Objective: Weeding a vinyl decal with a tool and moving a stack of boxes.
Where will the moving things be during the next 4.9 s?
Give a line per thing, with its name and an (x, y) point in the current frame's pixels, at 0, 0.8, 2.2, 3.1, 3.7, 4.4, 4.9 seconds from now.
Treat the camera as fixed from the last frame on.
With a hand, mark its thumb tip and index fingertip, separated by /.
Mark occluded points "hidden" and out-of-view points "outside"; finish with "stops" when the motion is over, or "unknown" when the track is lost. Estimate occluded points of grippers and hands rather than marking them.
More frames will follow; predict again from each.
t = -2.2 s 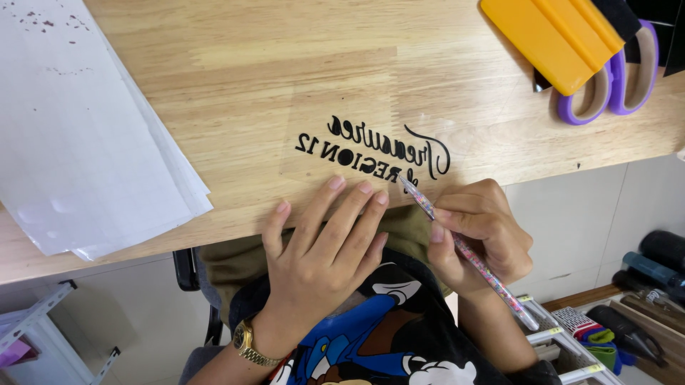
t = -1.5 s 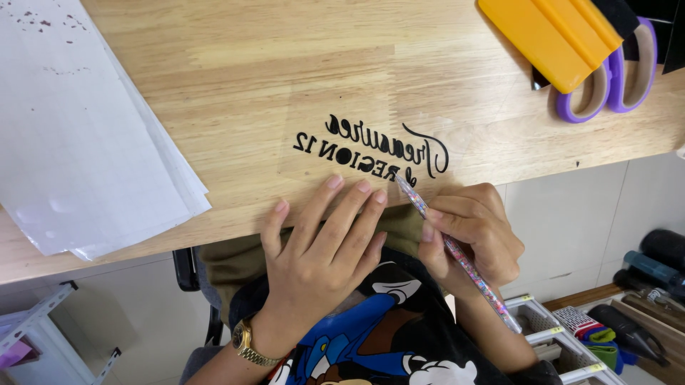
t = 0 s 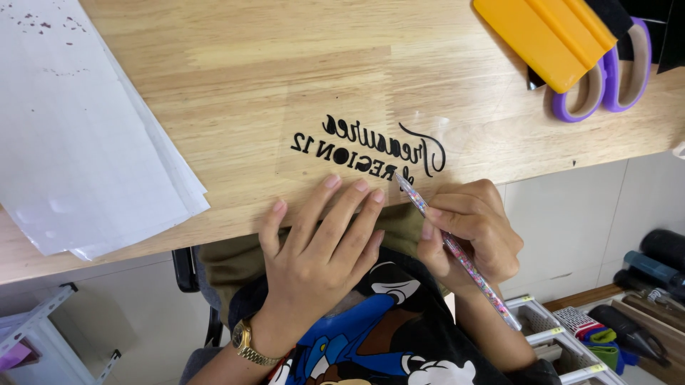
glittery weeding pen: (457, 251) (456, 250) (462, 250) (438, 190) (440, 200) (430, 192) (448, 215)
left hand: (379, 228)/(380, 192) (379, 228)/(380, 192) (381, 227)/(379, 192) (375, 231)/(374, 195) (395, 252)/(369, 195) (392, 248)/(368, 197) (396, 252)/(367, 196)
right hand: (427, 217)/(433, 220) (426, 220)/(431, 219) (430, 220)/(434, 220) (394, 166)/(401, 200) (402, 175)/(417, 213) (393, 171)/(411, 212) (406, 186)/(438, 235)

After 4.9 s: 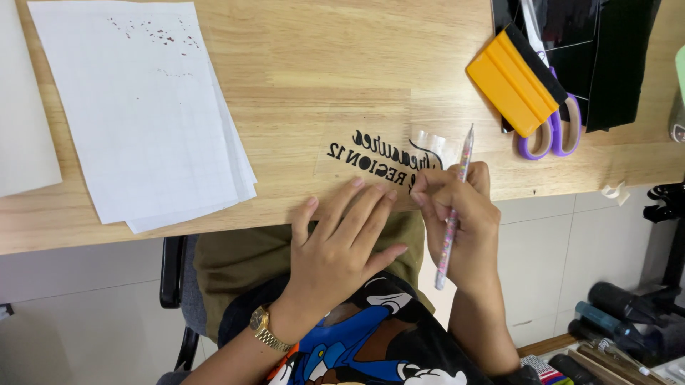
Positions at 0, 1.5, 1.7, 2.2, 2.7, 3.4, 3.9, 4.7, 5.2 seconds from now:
glittery weeding pen: (455, 209) (470, 315) (483, 306) (479, 311) (472, 311) (493, 277) (495, 269) (496, 264) (536, 292)
clear sheet with black vinyl lettering: (386, 159) (397, 159) (396, 160) (397, 159) (402, 159) (411, 159) (402, 168) (412, 166) (428, 168)
left hand: (410, 241)/(388, 196) (406, 303)/(393, 197) (410, 317)/(392, 196) (410, 314)/(392, 195) (413, 311)/(396, 196) (434, 285)/(390, 192) (428, 305)/(381, 215) (439, 294)/(392, 213) (406, 247)/(405, 221)
right hand: (422, 187)/(448, 223) (419, 314)/(457, 330) (437, 305)/(472, 317) (435, 310)/(467, 322) (426, 303)/(462, 319) (459, 252)/(481, 286) (460, 244)/(480, 272) (461, 241)/(480, 264) (510, 299)/(516, 295)

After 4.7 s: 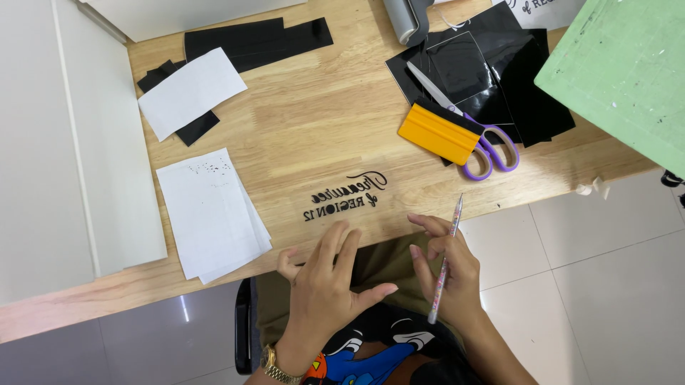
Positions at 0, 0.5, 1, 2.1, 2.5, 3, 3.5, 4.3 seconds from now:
glittery weeding pen: (445, 260) (467, 271) (449, 284) (432, 321) (430, 318) (461, 313) (467, 336) (460, 332)
clear sheet with black vinyl lettering: (345, 199) (348, 197) (317, 190) stops
left hand: (397, 287)/(356, 236) (361, 254)/(350, 234) (357, 285)/(337, 237) (377, 293)/(373, 287) (371, 288)/(370, 284) (389, 335)/(369, 314) (389, 349)/(365, 331) (393, 360)/(366, 322)
right hand: (415, 247)/(431, 262) (444, 279)/(456, 278) (416, 292)/(436, 290) (393, 338)/(418, 346) (390, 337)/(415, 343) (413, 323)/(447, 334) (401, 346)/(447, 359) (398, 344)/(444, 357)

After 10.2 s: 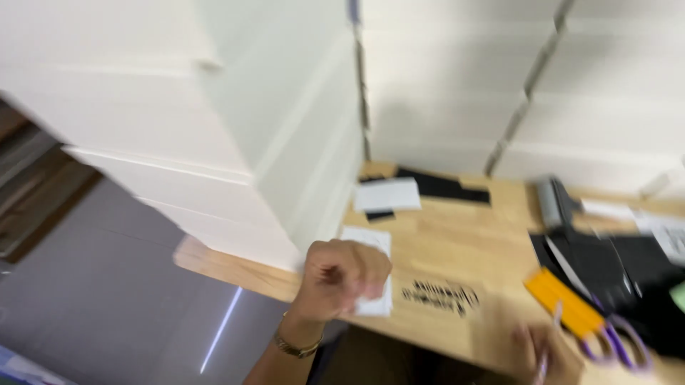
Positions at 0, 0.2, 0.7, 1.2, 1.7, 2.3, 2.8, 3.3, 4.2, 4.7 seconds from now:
glittery weeding pen: (548, 348) (582, 359) (552, 343) (541, 337) (532, 333) (533, 327) (545, 330) (534, 333) (568, 335) hidden
left hand: (366, 304)/(363, 294) (459, 322)/(448, 303) (264, 249)/(216, 216) (263, 169)/(173, 67) (268, 138)/(181, 45) (213, 190)/(117, 109) (285, 260)/(227, 211) (324, 284)/(330, 279) (358, 310)/(361, 307) (311, 297)/(334, 300)
right hand: (530, 330)/(526, 347) (594, 353)/(557, 325) (557, 339)/(531, 321) (541, 330)/(520, 325) (531, 335)/(511, 332) (533, 326)/(514, 324) (553, 333)/(543, 316) (531, 333)/(525, 323) (558, 335)/(560, 314) unknown

